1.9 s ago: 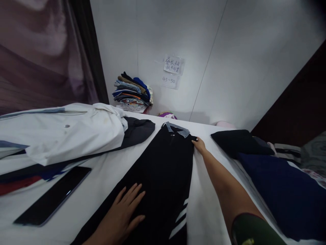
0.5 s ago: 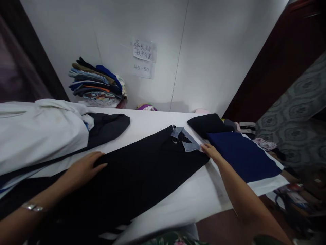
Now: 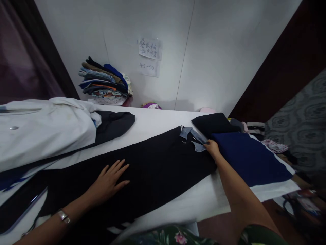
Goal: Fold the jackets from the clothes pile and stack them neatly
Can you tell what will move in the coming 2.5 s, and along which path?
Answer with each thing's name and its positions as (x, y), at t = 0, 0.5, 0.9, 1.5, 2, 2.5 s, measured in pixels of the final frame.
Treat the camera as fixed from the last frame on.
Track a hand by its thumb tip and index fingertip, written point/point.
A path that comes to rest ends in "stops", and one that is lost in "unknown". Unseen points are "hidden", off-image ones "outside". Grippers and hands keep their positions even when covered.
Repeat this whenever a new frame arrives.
black jacket with grey collar and white stripes: (133, 176) (134, 178) (137, 179) (142, 180) (140, 183) (134, 185)
left hand: (126, 180)/(128, 165) (125, 181)/(126, 166) (126, 185)/(127, 169) (66, 190)/(66, 181) (59, 208)/(65, 200) (93, 221)/(84, 218)
right hand: (204, 143)/(204, 142) (189, 146)/(188, 138) (182, 154)/(182, 147) (158, 164)/(157, 154) (157, 174)/(153, 164) (145, 188)/(139, 178)

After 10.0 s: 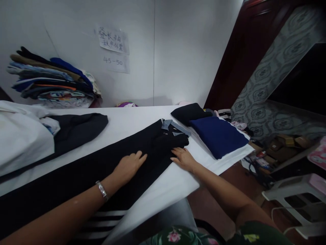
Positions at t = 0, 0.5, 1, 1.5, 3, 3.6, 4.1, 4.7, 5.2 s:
black jacket with grey collar and white stripes: (112, 167) (111, 169) (111, 168) (108, 171) (114, 168) (112, 170) (114, 176) stops
left hand: (135, 161)/(146, 155) (129, 173)/(146, 161) (136, 169)/(147, 156) (127, 171)/(143, 160) (131, 183)/(138, 181) (106, 183)/(108, 174) (91, 206)/(104, 195) (93, 203)/(105, 193) (104, 192)/(101, 179)
right hand: (171, 158)/(170, 152) (183, 149)/(183, 150) (186, 145)/(185, 134) (182, 143)/(175, 139) (166, 152)/(166, 143) (144, 146)/(145, 136) (147, 135)/(152, 129) (151, 129)/(156, 124) (145, 132)/(149, 127)

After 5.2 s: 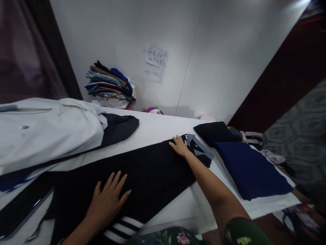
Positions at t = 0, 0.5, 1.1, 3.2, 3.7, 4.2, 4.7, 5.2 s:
black jacket with grey collar and white stripes: (138, 180) (145, 185) (145, 186) hidden hidden (137, 186) (170, 177) (175, 171)
left hand: (128, 192)/(127, 177) (121, 191)/(119, 177) (54, 225)/(36, 220) unknown
right hand: (170, 143)/(173, 138) (150, 174)/(151, 162) (152, 172)/(152, 163) (144, 176)/(146, 163) (148, 172)/(150, 159) (139, 176)/(140, 155) (183, 144)/(171, 139) (194, 142)/(183, 147)

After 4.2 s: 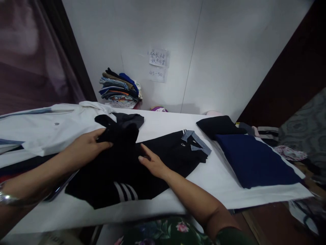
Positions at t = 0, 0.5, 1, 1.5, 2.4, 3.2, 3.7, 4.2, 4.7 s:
black jacket with grey collar and white stripes: (138, 167) (166, 162) (173, 159) (173, 158) (177, 153) (175, 153) (175, 153) (164, 157) (165, 159)
left hand: (113, 144)/(115, 134) (171, 134)/(173, 130) (191, 133)/(190, 133) (161, 147)/(162, 141) (170, 155)/(168, 147) (171, 156)/(169, 148) (154, 145)/(149, 143) (146, 141)/(145, 137) (152, 148)/(147, 142)
right hand: (138, 158)/(141, 144) (178, 133)/(168, 131) (191, 133)/(181, 138) (192, 138)/(187, 142) (197, 141)/(194, 135) (188, 144)/(190, 138) (198, 141)/(202, 138) (192, 152)/(194, 147) (186, 135)/(189, 132)

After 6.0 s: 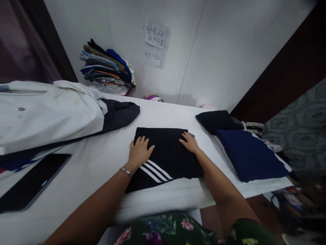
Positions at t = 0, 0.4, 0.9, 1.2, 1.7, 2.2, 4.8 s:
left hand: (153, 145)/(148, 139) (153, 143)/(148, 138) (158, 181)/(158, 161) (151, 179)/(157, 164) (142, 181)/(157, 166) (141, 181)/(157, 166) (137, 157)/(134, 146)
right hand: (180, 140)/(181, 134) (199, 154)/(195, 148) (199, 174)/(191, 163) (203, 167)/(192, 160) (199, 175)/(191, 161) (172, 147)/(176, 137) (191, 154)/(192, 145)

